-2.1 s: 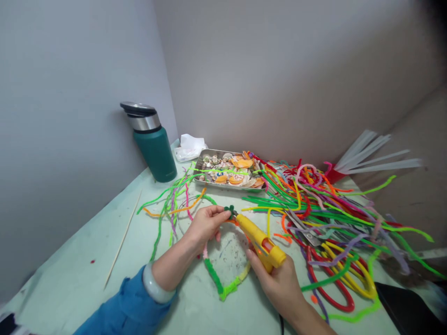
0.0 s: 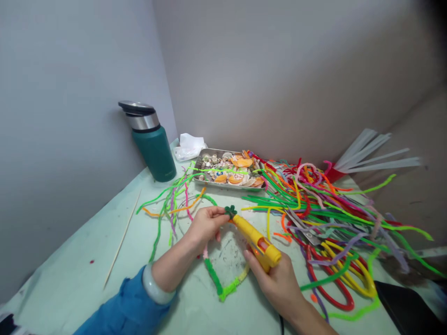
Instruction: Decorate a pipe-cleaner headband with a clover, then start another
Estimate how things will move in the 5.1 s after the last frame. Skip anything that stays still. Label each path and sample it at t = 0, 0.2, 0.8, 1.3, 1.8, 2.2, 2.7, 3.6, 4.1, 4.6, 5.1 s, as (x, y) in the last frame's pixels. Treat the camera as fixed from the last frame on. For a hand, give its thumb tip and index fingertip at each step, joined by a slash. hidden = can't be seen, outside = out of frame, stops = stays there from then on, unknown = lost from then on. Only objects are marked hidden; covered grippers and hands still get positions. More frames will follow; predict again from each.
yellow hot glue gun: (258, 242) (258, 242) (260, 240) (257, 242) (259, 240) (259, 240) (259, 240) (252, 266) stops
multicolored pipe-cleaner headband: (226, 259) (226, 259) (226, 259) (226, 258) (226, 259) (227, 258) (227, 257) (216, 252) (216, 252) (215, 246) (216, 253)
left hand: (231, 216)/(230, 215) (232, 216)/(230, 216) (233, 216)/(230, 216) (232, 215)/(230, 216) (232, 215)/(230, 216) (232, 216)/(231, 216) (231, 214)/(227, 214) (227, 212)/(225, 213) (227, 212)/(229, 213) (223, 205)/(227, 198) (223, 202)/(227, 207)
right hand: (248, 255)/(248, 251) (248, 254)/(247, 250) (248, 252)/(247, 247) (247, 252)/(246, 250) (248, 252)/(246, 245) (248, 252)/(246, 246) (255, 248)/(259, 242) (246, 221)/(242, 215) (237, 212)/(235, 212) (242, 210)/(238, 210) (236, 216)/(231, 216)

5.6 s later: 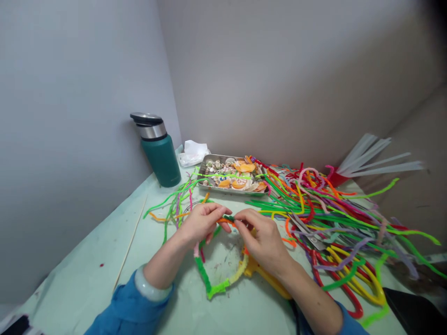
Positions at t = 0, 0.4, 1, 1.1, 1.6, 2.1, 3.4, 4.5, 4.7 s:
dark green clover: (230, 218) (235, 218) (233, 216) (233, 217) (235, 218) (232, 214) (237, 225) (221, 243) (218, 247)
multicolored pipe-cleaner headband: (222, 258) (225, 255) (227, 254) (227, 256) (228, 260) (229, 253) (246, 224) (236, 221) (235, 221)
left hand: (227, 207)/(231, 214) (232, 218)/(231, 218) (233, 221)/(235, 218) (233, 222)/(234, 219) (232, 222)/(236, 222) (233, 220)/(236, 211) (237, 222)/(227, 235) (239, 227)/(235, 219) (236, 221)/(234, 212)
right hand: (240, 222)/(233, 225) (237, 224)/(235, 222) (238, 223)/(237, 217) (238, 223)/(238, 219) (239, 223)/(238, 217) (239, 220)/(239, 217) (247, 226)/(241, 221) (252, 215)/(244, 216) (250, 215)/(244, 216)

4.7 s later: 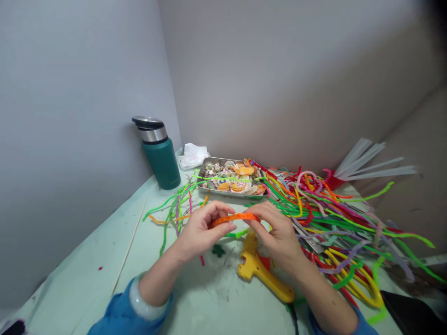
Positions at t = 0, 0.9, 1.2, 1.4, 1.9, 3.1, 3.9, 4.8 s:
dark green clover: (218, 250) (211, 267) (232, 235) (240, 224) (236, 225) (243, 218) (242, 216) (232, 215)
multicolored pipe-cleaner headband: (235, 224) (219, 219) (220, 218) (228, 222) (226, 222) (225, 230) (230, 232) (230, 232)
left hand: (236, 224)/(234, 214) (215, 199)/(213, 201) (215, 201)/(214, 202) (227, 215)/(229, 206) (233, 223)/(235, 212) (224, 214)/(227, 211) (233, 226)/(233, 223) (228, 220)/(230, 214)
right hand: (250, 218)/(244, 219) (212, 271)/(211, 267) (233, 237)/(231, 235) (247, 228)/(241, 223) (246, 234)/(238, 236) (251, 213)/(243, 212) (255, 226)/(247, 222) (245, 227)/(239, 216)

